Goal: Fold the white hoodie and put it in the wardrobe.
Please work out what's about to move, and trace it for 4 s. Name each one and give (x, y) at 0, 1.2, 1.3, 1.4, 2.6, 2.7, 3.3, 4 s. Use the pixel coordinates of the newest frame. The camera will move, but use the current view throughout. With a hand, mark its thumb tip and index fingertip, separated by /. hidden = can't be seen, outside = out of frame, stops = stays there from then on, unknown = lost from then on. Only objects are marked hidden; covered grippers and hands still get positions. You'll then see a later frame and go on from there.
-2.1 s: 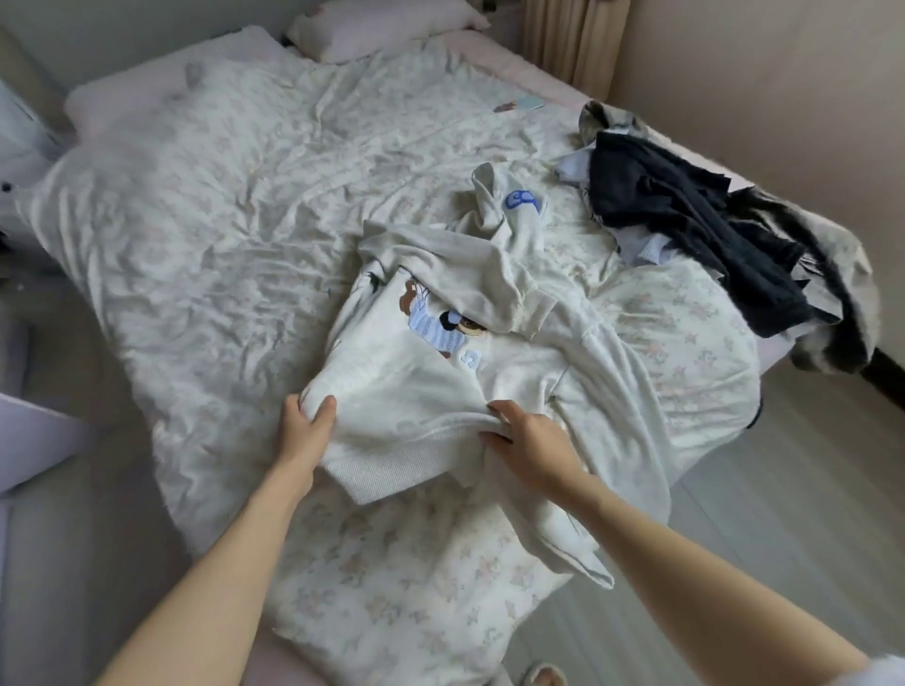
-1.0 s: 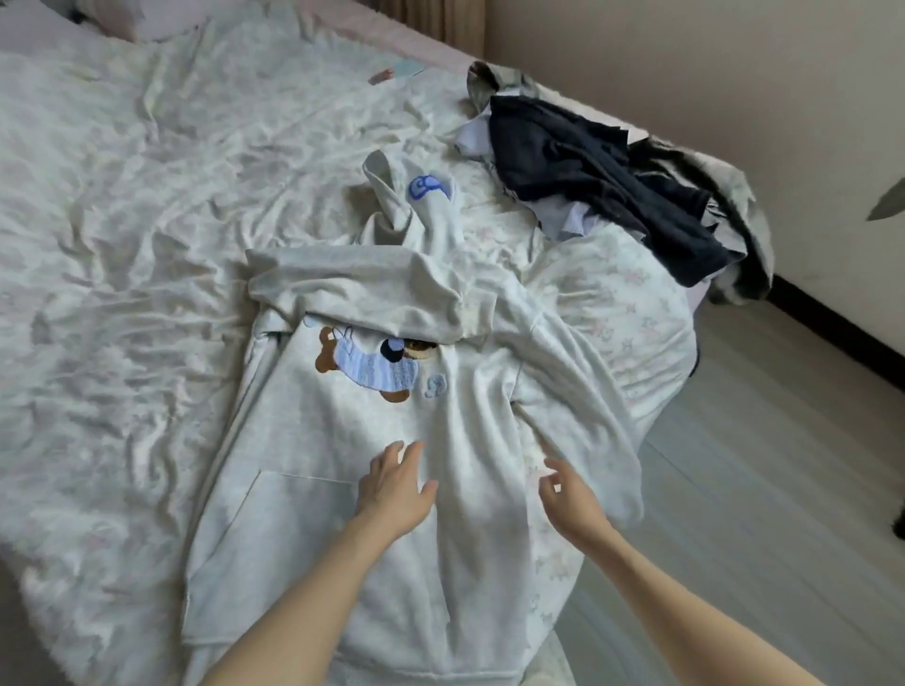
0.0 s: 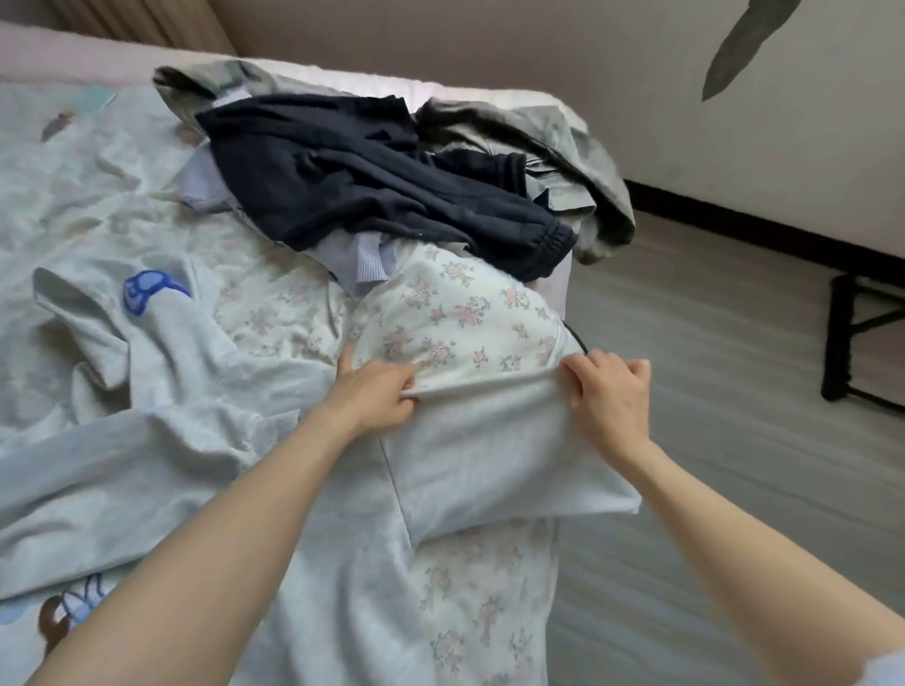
white hoodie: (269, 509) (331, 459) (308, 473) (325, 536) (215, 539) (196, 553) (194, 570) outside
left hand: (411, 397)/(404, 393) (516, 320)/(513, 315) (440, 287)/(449, 302) (269, 275)/(332, 291) (47, 558)/(53, 559) outside (2, 615)/outside outside
right hand: (581, 370)/(572, 381) (696, 379)/(718, 361) (608, 348)/(616, 330) (419, 407)/(410, 377) (257, 440)/(269, 414) (205, 456)/(224, 448) (194, 434)/(229, 437) outside

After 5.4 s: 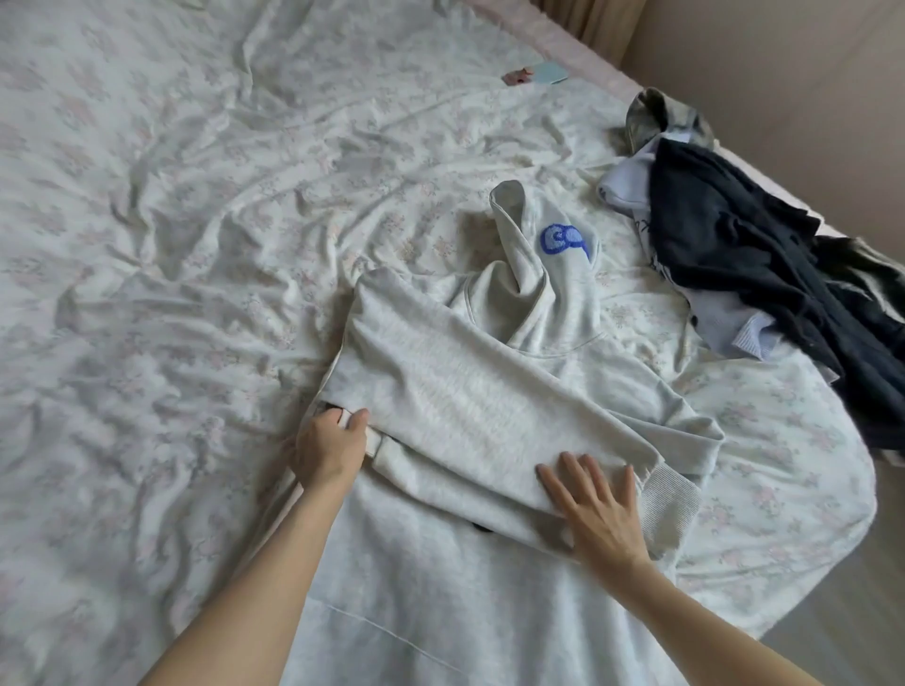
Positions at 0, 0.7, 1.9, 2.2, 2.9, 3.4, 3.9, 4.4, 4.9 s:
white hoodie: (481, 474) (472, 491) (461, 500) (472, 497) (520, 381) (526, 351) (541, 348) (559, 338) (530, 358)
left hand: (361, 405)/(354, 433) (325, 452)/(306, 442) (382, 548)/(353, 490) (433, 506)/(424, 486) (502, 255)/(500, 271) (509, 187)/(511, 185) (542, 217)/(529, 202) (496, 197)/(499, 161) (486, 267)/(502, 193)
right hand: (593, 560)/(553, 489) (542, 514)/(538, 466) (607, 552)/(590, 490) (591, 497)/(580, 480) (551, 260)/(559, 249) (596, 273)/(602, 281) (634, 249)/(634, 248) (698, 237)/(692, 191) (625, 312)/(609, 290)

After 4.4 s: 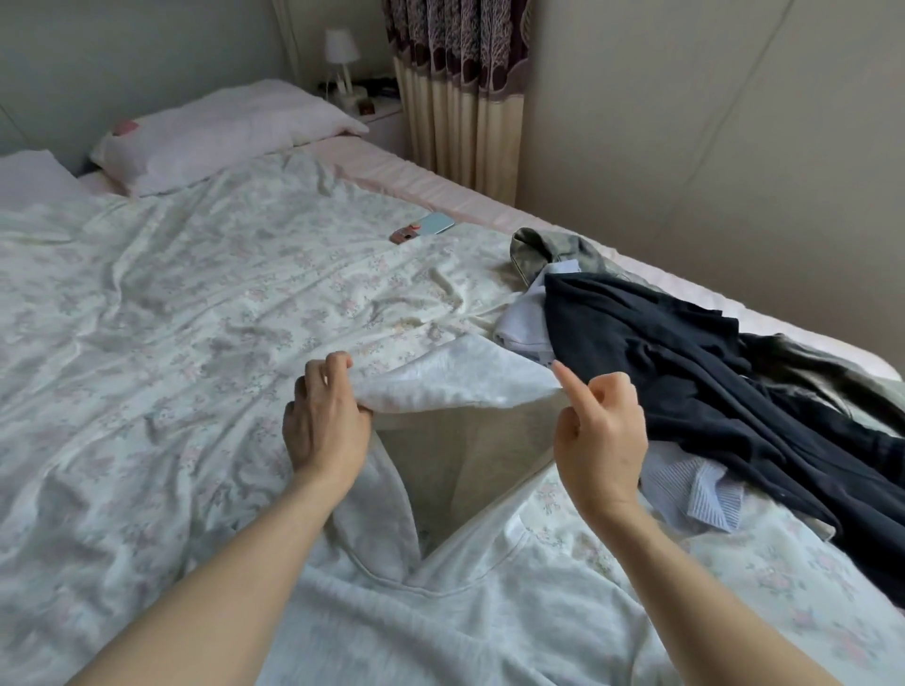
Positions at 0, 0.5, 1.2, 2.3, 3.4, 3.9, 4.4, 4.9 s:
white hoodie: (445, 594) (437, 594) (424, 596) (429, 621) outside outside outside outside
left hand: (348, 402)/(342, 362) (371, 469)/(366, 385) (327, 446)/(382, 388) (344, 439)/(333, 452) (282, 403)/(312, 463) outside (262, 648)/(246, 654) (244, 642)/(244, 650)
right hand: (590, 412)/(562, 363) (547, 494)/(524, 463) (562, 443)/(552, 398) (532, 503)/(517, 502) (433, 542)/(402, 528) outside outside (567, 595)/(578, 623)

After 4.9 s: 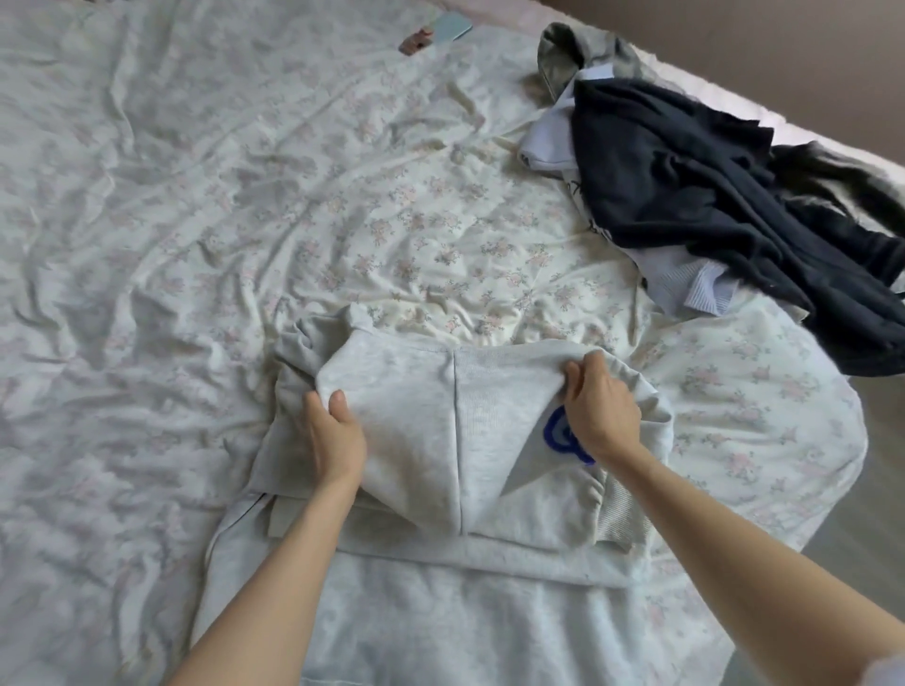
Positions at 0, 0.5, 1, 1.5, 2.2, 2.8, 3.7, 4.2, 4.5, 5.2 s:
white hoodie: (445, 516) (440, 527) (439, 559) (436, 551) (439, 555) (439, 542) (435, 538) (422, 670) outside outside
left hand: (333, 392)/(332, 401) (493, 498)/(467, 442) (423, 468)/(413, 432) (409, 474)/(391, 461) (436, 516)/(401, 461) (506, 542)/(487, 479) (463, 504)/(462, 483) (398, 492)/(392, 498) (351, 651)/(325, 640) outside
right hand: (577, 357)/(584, 376) (568, 391)/(582, 404) (538, 529)/(523, 476) (575, 500)/(562, 477) (584, 500)/(566, 469) (580, 382)/(621, 339) (500, 391)/(496, 378) (502, 656)/(454, 599) outside outside

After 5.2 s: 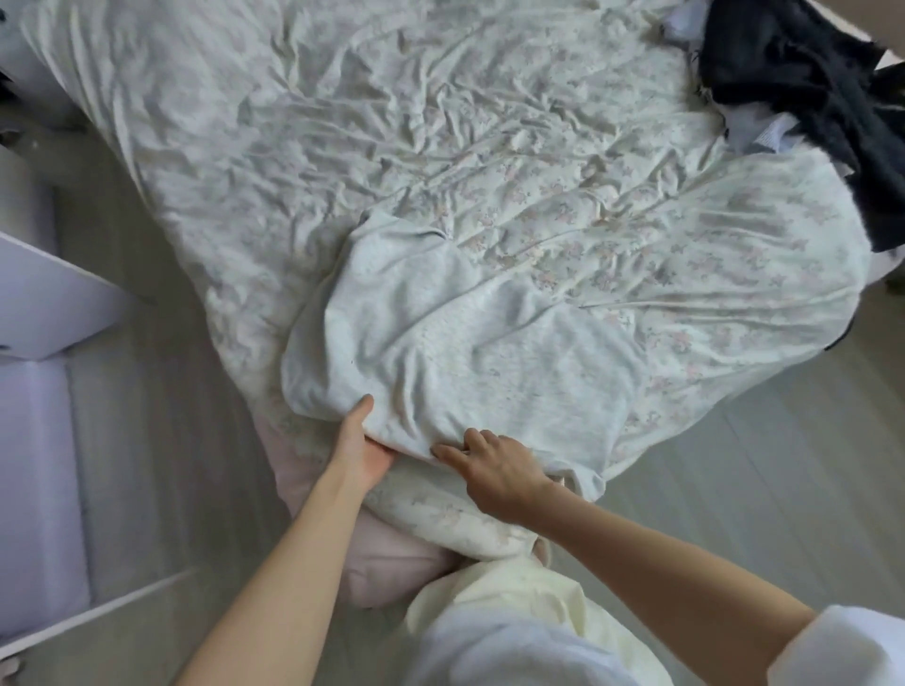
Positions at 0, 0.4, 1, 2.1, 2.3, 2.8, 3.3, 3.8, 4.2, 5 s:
white hoodie: (460, 361) (457, 380) (445, 377) (451, 350) (442, 353) (448, 377) (456, 373) (456, 374) (451, 381) (437, 370)
left hand: (374, 393)/(399, 393) (329, 400)/(334, 414) (286, 401)/(277, 398) (383, 202)/(376, 215) (336, 212)/(331, 226) (463, 272)/(464, 255) (525, 295)/(514, 299) (509, 336)/(513, 315) (400, 311)/(390, 282) (500, 450)/(515, 404)
right hand: (472, 470)/(433, 439) (469, 501)/(450, 462) (429, 418)/(433, 411) (525, 309)/(524, 312) (535, 313)/(536, 319) (616, 363)/(630, 349) (656, 366)/(653, 375) (575, 355)/(583, 327) (569, 417)/(590, 392) (564, 450)/(608, 457)

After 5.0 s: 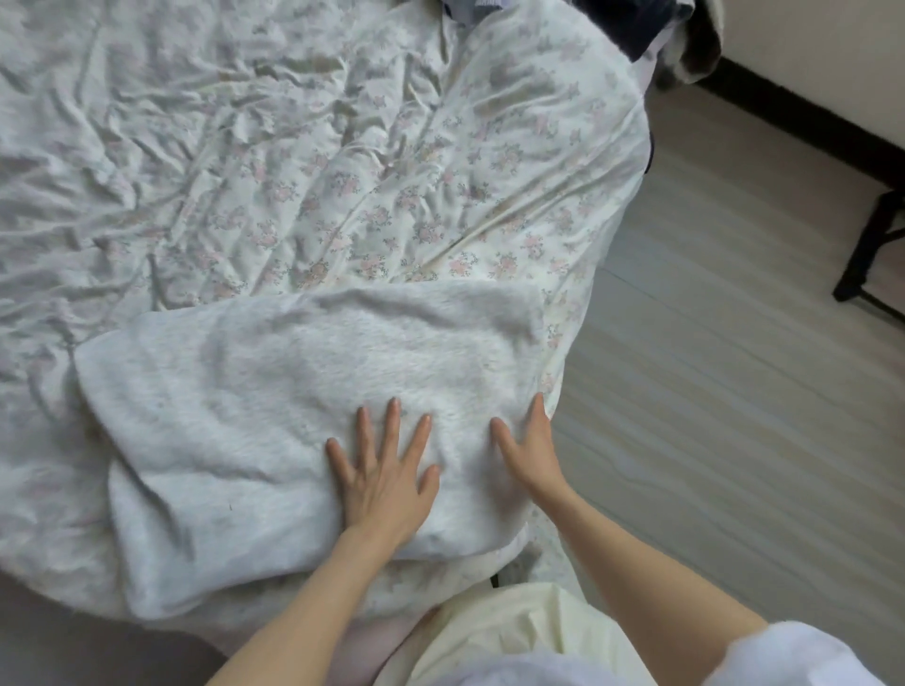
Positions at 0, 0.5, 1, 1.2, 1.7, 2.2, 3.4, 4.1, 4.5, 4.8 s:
white hoodie: (318, 431) (331, 432) (267, 432) (269, 438) (191, 418) (175, 461) (197, 445) (117, 473) (167, 479) (151, 488)
left hand: (435, 462)/(420, 409) (423, 422)/(414, 390) (308, 412)/(273, 377) (313, 448)/(297, 377) (133, 483)/(132, 436) (139, 508)/(133, 500) (186, 436)/(134, 424) (73, 295)/(53, 273) (72, 406)/(54, 401) (63, 414)/(46, 408)
right hand: (493, 416)/(535, 389) (469, 396)/(489, 374) (343, 390)/(347, 369) (359, 433)/(377, 415) (129, 420)/(135, 452) (171, 433)/(150, 408) (296, 411)/(303, 400) (122, 403)/(148, 333) (118, 538)/(197, 424) (141, 515)/(193, 453)

